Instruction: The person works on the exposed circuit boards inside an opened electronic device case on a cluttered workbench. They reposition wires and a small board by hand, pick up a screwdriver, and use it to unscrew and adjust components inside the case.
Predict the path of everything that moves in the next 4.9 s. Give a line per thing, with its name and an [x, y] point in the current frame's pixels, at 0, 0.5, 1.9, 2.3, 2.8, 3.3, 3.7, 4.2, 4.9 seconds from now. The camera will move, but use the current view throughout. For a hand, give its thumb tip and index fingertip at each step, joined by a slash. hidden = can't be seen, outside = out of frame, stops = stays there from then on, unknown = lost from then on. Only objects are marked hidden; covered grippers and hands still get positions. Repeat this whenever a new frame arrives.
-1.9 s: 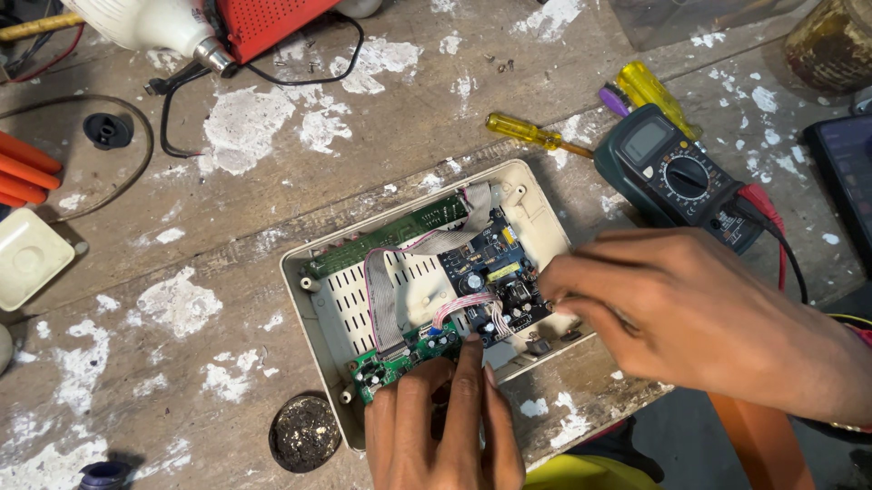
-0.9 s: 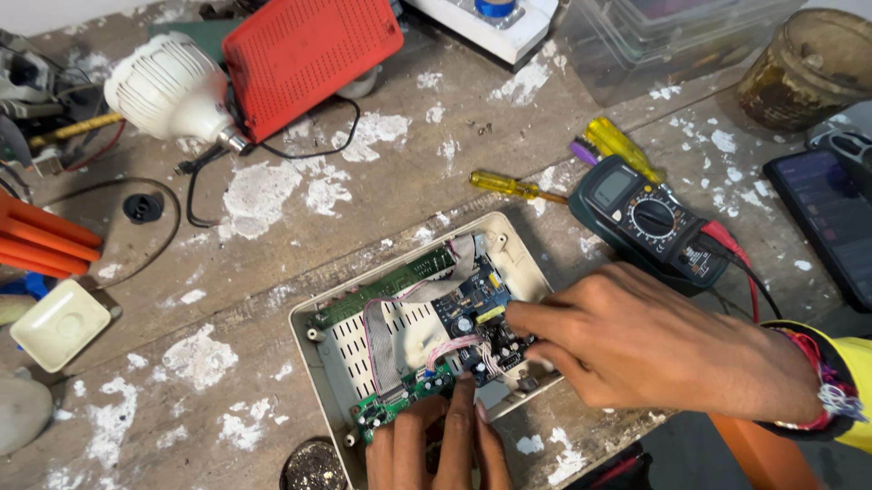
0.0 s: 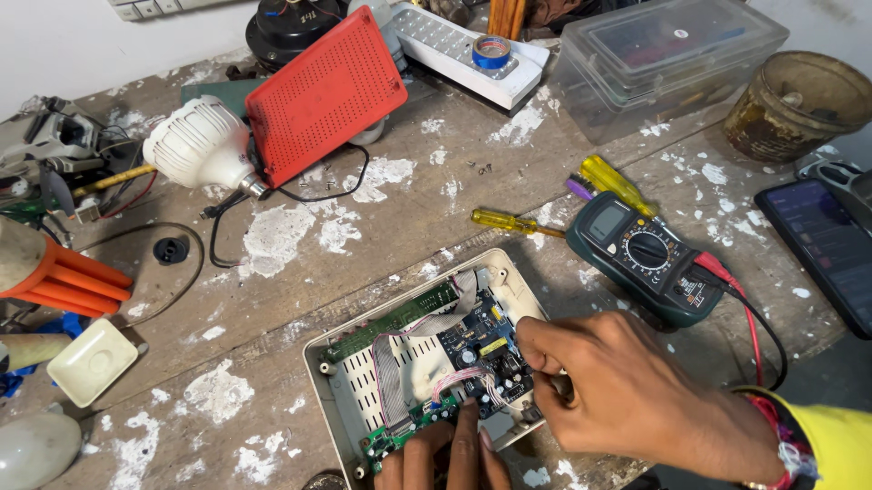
tiny metal screw: hidden hidden [503, 275] [523, 299] [525, 409] [531, 424] [510, 308] [490, 289] [490, 297]
left hand: [473, 438]/[466, 403] [473, 429]/[455, 386] [492, 429]/[466, 382] [482, 439]/[458, 395] [522, 427]/[510, 407] [516, 427]/[511, 409] [500, 413]/[487, 388] [504, 430]/[495, 407] [507, 431]/[502, 410]
right hand: [549, 385]/[539, 356] [543, 235]/[524, 236] [507, 275]/[497, 273] [534, 298]/[521, 301] [533, 408]/[525, 406] [548, 408]/[542, 406] [530, 308]/[513, 306] [514, 281]/[497, 277] [506, 287]/[493, 279]

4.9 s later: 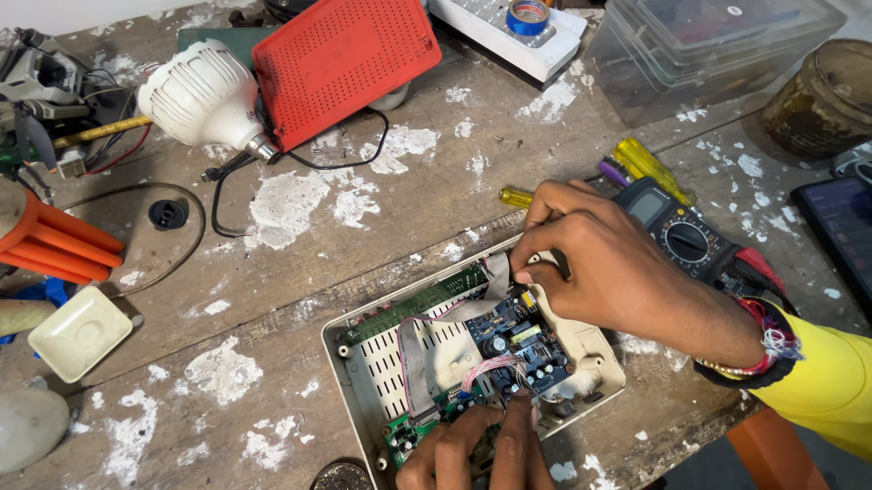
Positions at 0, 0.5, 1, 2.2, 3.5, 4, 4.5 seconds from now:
left hand: [524, 421]/[521, 400] [521, 425]/[518, 402] [516, 423]/[512, 400] [505, 414]/[504, 393] [503, 408]/[499, 387] [501, 412]/[498, 390] [490, 408]/[484, 380]
right hand: [534, 274]/[520, 264] [537, 276]/[524, 267] [529, 277]/[523, 268] [539, 283]/[531, 282] [497, 143]/[485, 135] [516, 149]/[510, 134] [530, 144]/[521, 138]

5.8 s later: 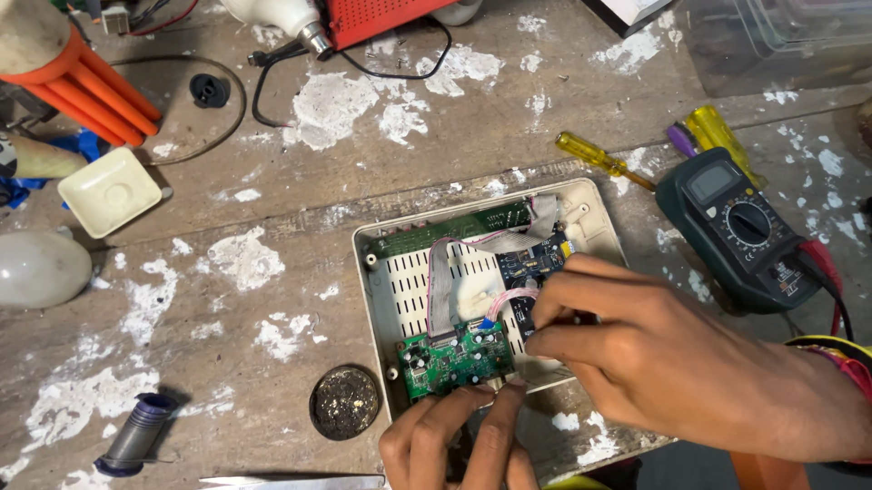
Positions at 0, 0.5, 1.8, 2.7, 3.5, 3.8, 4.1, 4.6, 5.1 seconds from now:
small yellow screwdriver: [605, 161] [605, 161] [624, 98] [611, 313] [638, 55] [655, 42] stops
left hand: [503, 439]/[514, 391] [507, 429]/[524, 388] [503, 410]/[506, 366] [532, 402]/[517, 367] [515, 397]/[501, 366] [508, 397]/[490, 362] [512, 393]/[490, 358] [535, 408]/[509, 371] [518, 402]/[500, 374]
right hand: [569, 363]/[533, 351] [571, 363]/[539, 347] [607, 116]/[611, 104] [574, 342]/[579, 309] [601, 96]/[620, 65] [610, 87]/[626, 65] [590, 58]/[593, 39] [558, 74]/[553, 64] [591, 93]/[579, 80]

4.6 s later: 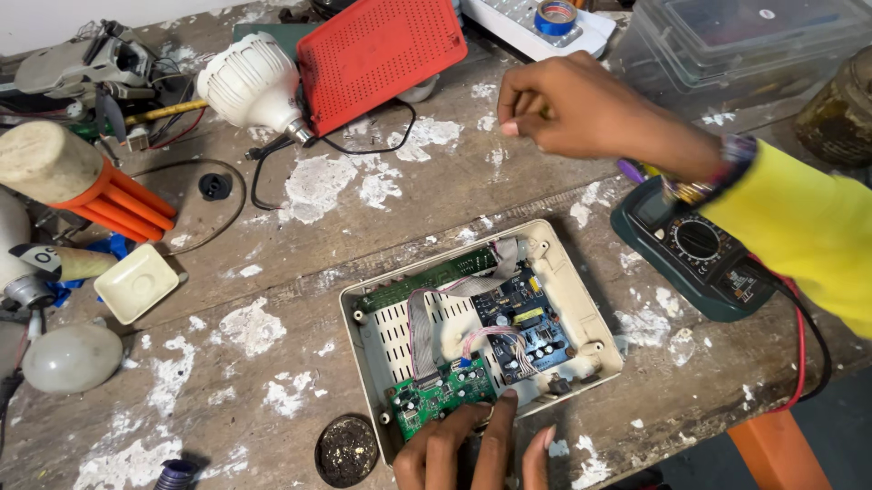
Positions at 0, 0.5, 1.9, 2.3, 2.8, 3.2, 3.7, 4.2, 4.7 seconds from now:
large yellow screwdriver: [651, 169] hidden [650, 117] [607, 154] [613, 153] [609, 155] [585, 168] [560, 163] [558, 150]
left hand: [538, 440]/[508, 405] [522, 436]/[500, 409] [526, 424]/[510, 392] [517, 418]/[501, 391] [516, 419]/[500, 391] [515, 418]/[500, 390] [530, 411]/[520, 374] [587, 237]/[544, 154] [582, 193]/[556, 165]
right hand: [512, 129]/[507, 121] [544, 141]/[531, 132] [671, 116]/[664, 51] [634, 163]/[622, 116] [641, 162]/[628, 109] [638, 165]/[628, 114] [616, 185]/[597, 124] [599, 181]/[587, 85] [603, 156]/[583, 63]

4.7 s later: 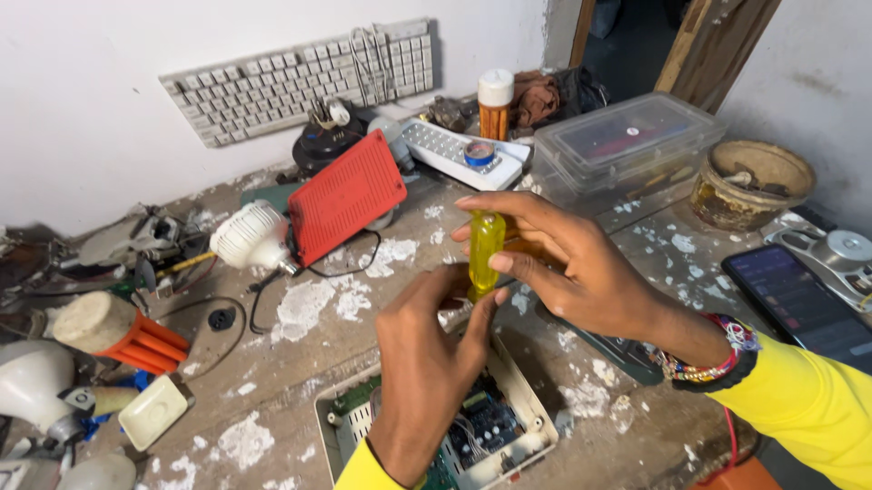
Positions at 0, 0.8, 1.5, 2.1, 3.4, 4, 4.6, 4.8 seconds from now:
large yellow screwdriver: [485, 259] [491, 266] [477, 284] [447, 267] [486, 271] [484, 280] [470, 271] [480, 267]
left hand: [494, 295]/[472, 275] [489, 301]/[481, 269] [491, 323]/[464, 296] [443, 326]/[448, 320] [489, 313]/[496, 285] [475, 318]/[486, 311] [483, 309]/[468, 282] [481, 310]/[483, 292]
right hand: [499, 267]/[468, 207] [482, 269]/[479, 207] [483, 286]/[464, 249] [443, 293]/[434, 224] [500, 274]/[469, 241] [469, 279]/[475, 232] [476, 283]/[447, 244] [474, 259]/[464, 220]

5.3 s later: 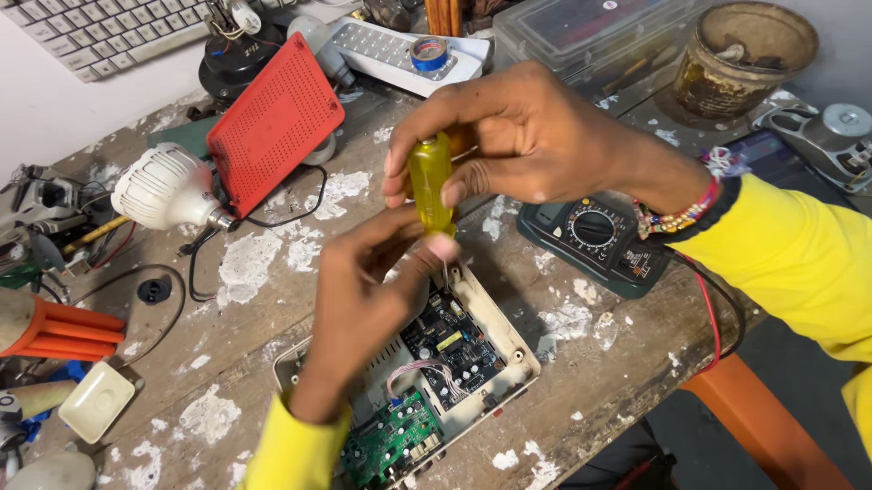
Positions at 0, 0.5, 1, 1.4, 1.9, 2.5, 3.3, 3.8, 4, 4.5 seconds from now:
large yellow screwdriver: [433, 193] [452, 194] [432, 197] [431, 188] [440, 182] [526, 206] [540, 310] [532, 332] [528, 345] [492, 382]
left hand: [448, 244]/[441, 215] [443, 232]/[461, 227] [427, 237]/[449, 225] [450, 226]/[426, 203] [443, 233]/[458, 220] [445, 401]/[413, 340] [488, 438]/[476, 387] [495, 423]/[485, 366] [498, 397]/[486, 341] [479, 379]/[483, 356]
right hand: [445, 197]/[406, 168] [443, 188]/[433, 133] [418, 206]/[368, 145] [415, 192]/[390, 135] [396, 195]/[393, 120] [541, 214]/[516, 124] [557, 308]/[536, 246] [541, 333]/[521, 280] [523, 350]/[508, 300] [525, 366]/[465, 384]

